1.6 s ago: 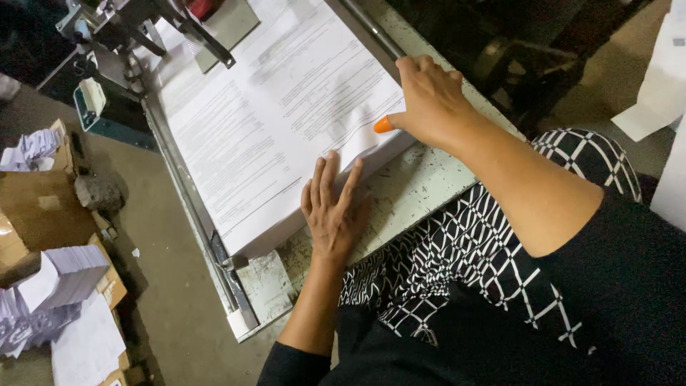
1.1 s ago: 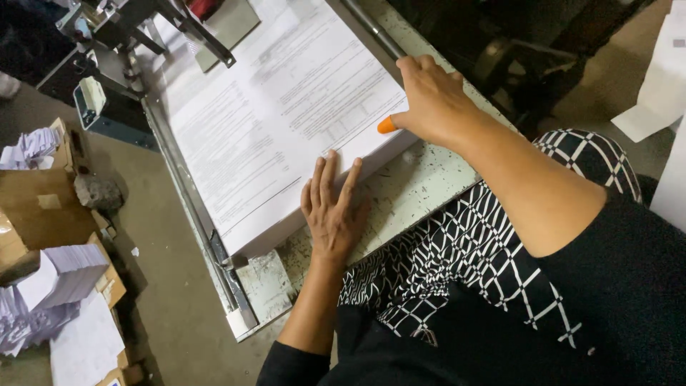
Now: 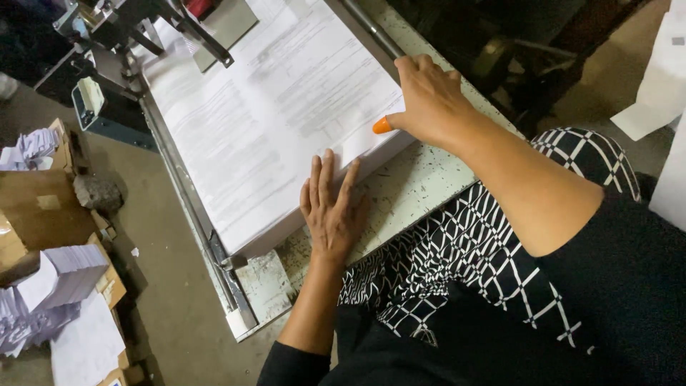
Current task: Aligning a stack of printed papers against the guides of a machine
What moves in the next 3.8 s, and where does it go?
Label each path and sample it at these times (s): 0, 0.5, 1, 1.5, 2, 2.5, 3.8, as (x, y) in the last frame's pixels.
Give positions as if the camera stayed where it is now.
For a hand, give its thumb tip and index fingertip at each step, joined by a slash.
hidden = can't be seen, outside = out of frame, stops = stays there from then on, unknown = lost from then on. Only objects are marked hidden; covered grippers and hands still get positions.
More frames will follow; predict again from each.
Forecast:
stack of printed paper sheets: (275, 109) (274, 110) (275, 110) (274, 110) (266, 113) stops

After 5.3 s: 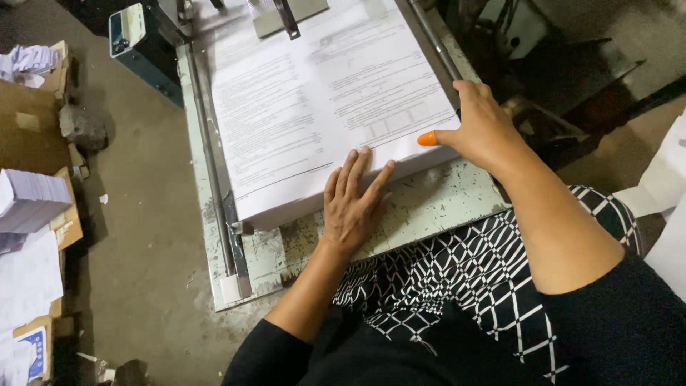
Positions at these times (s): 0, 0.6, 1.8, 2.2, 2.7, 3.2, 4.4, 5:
left hand: (388, 190)/(392, 163) (384, 192)/(388, 161) (376, 191)/(386, 165) (387, 192)/(390, 169) (381, 196)/(386, 162) (365, 193)/(382, 166) (382, 190)/(381, 165) (377, 187)/(381, 163)

